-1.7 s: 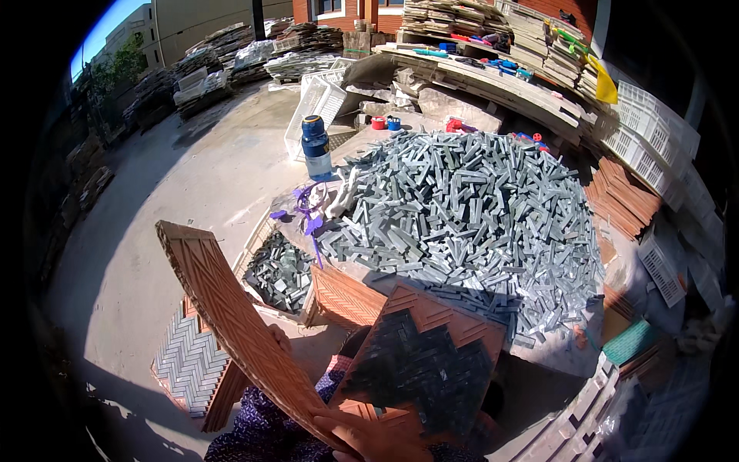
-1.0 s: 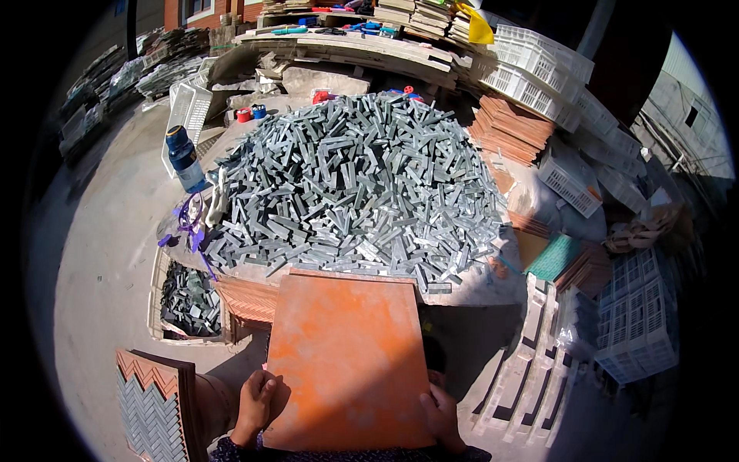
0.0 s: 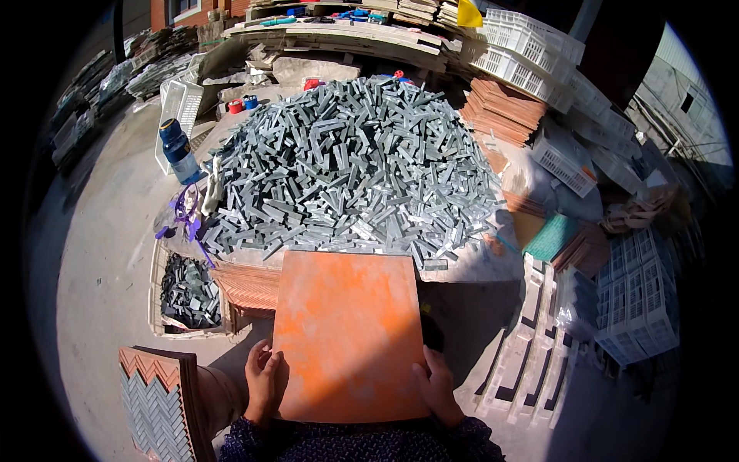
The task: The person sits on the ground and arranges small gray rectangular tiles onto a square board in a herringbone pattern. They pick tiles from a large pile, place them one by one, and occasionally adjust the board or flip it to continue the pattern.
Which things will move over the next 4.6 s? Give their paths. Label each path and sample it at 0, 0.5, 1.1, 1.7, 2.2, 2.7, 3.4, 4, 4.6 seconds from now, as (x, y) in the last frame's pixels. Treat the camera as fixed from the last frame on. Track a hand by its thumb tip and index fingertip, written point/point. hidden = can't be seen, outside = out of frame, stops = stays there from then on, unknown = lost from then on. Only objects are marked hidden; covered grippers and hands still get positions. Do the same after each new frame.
orange herringbone mold board: (350, 336) (347, 335) (345, 326) (342, 307) (344, 309) (343, 310) (340, 318) (341, 328) (342, 325)
left hand: (276, 358)/(275, 347) (278, 353)/(283, 341) (278, 346)/(284, 329) (279, 269)/(279, 249) (297, 252)/(298, 234) (296, 258)/(299, 238) (274, 353)/(264, 319) (275, 363)/(268, 329) (276, 332)/(276, 336)
right hand: (416, 368)/(424, 347) (419, 356)/(426, 336) (406, 329)/(411, 305) (396, 258)/(402, 235) (388, 249)/(390, 234) (388, 251)/(392, 239) (401, 350)/(415, 319) (402, 361)/(417, 334) (402, 354)/(400, 353)

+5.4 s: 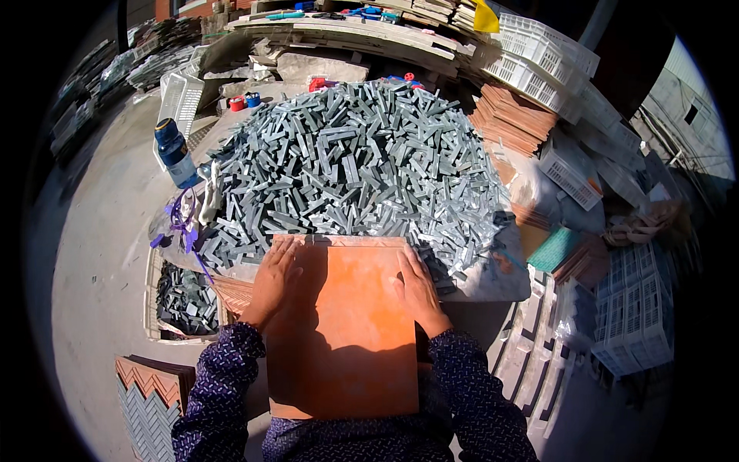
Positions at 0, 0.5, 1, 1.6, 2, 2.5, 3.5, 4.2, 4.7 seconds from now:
orange herringbone mold board: (343, 329) (343, 334) (340, 336) (340, 337) (341, 338) (342, 335) (353, 276) (321, 227) (313, 226)
orange herringbone mold board: (341, 240) (342, 244) (336, 250) (338, 248) (340, 250) (340, 248) (354, 313) (320, 317) (315, 317)
left hand: (294, 271)/(294, 245) (300, 271)/(302, 248) (275, 286)/(267, 282) (276, 298)/(273, 306) (282, 295)/(287, 299) (287, 322)/(292, 320) (267, 275)/(269, 246) (256, 299)/(258, 279) (269, 394)/(253, 360)
right hand: (394, 279)/(401, 254) (390, 277)/(397, 256) (390, 286)/(398, 264) (395, 301)/(406, 293) (400, 302)/(389, 301) (392, 331)/(382, 326) (426, 276)/(421, 251) (391, 300)/(380, 284) (392, 384)/(401, 363)

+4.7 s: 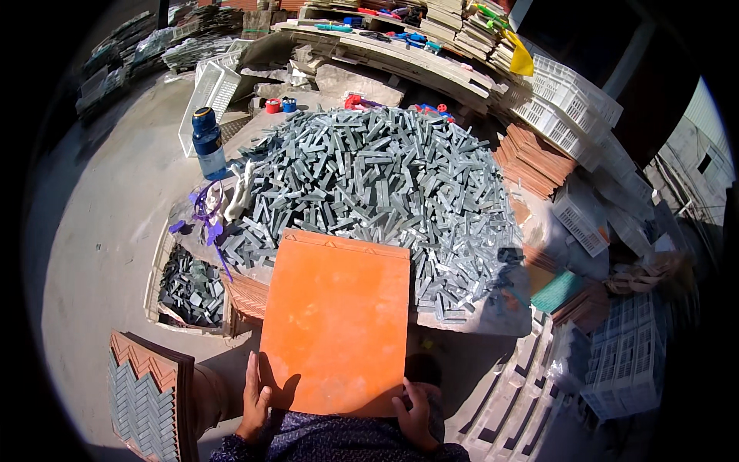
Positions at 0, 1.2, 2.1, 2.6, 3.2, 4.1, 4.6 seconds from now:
orange herringbone mold board: (346, 241) (329, 324) (336, 316) stops
orange herringbone mold board: (337, 327) (459, 176) (490, 257) stops
left hand: (277, 394)/(264, 359) (344, 160)/(335, 131) (332, 344)/(324, 305) (336, 337)/(331, 300) (269, 332)/(257, 306) (324, 313)/(314, 277) unknown
right hand: (393, 400)/(404, 382) (493, 253)/(481, 250) (505, 294)/(507, 297) (349, 345)/(360, 302) (347, 367)/(346, 326) (380, 310)/(391, 274) (433, 290)/(441, 288)

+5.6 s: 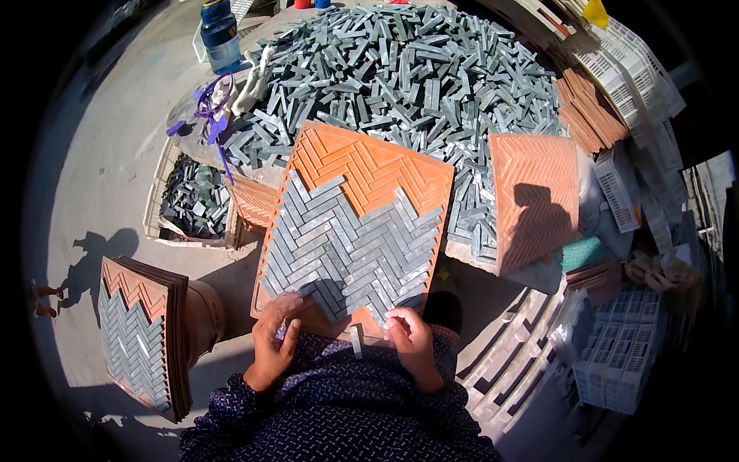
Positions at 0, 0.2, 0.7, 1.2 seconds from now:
small gray rectangular tile: (357, 340) (354, 341) (354, 335) (353, 324)
left hand: (298, 319)/(298, 302) (298, 328)/(301, 312) (298, 325)/(302, 318) (311, 337)/(318, 329)
right hand: (390, 318)/(388, 314) (361, 352)/(374, 345) (368, 335)/(367, 325) (357, 326)/(355, 320)

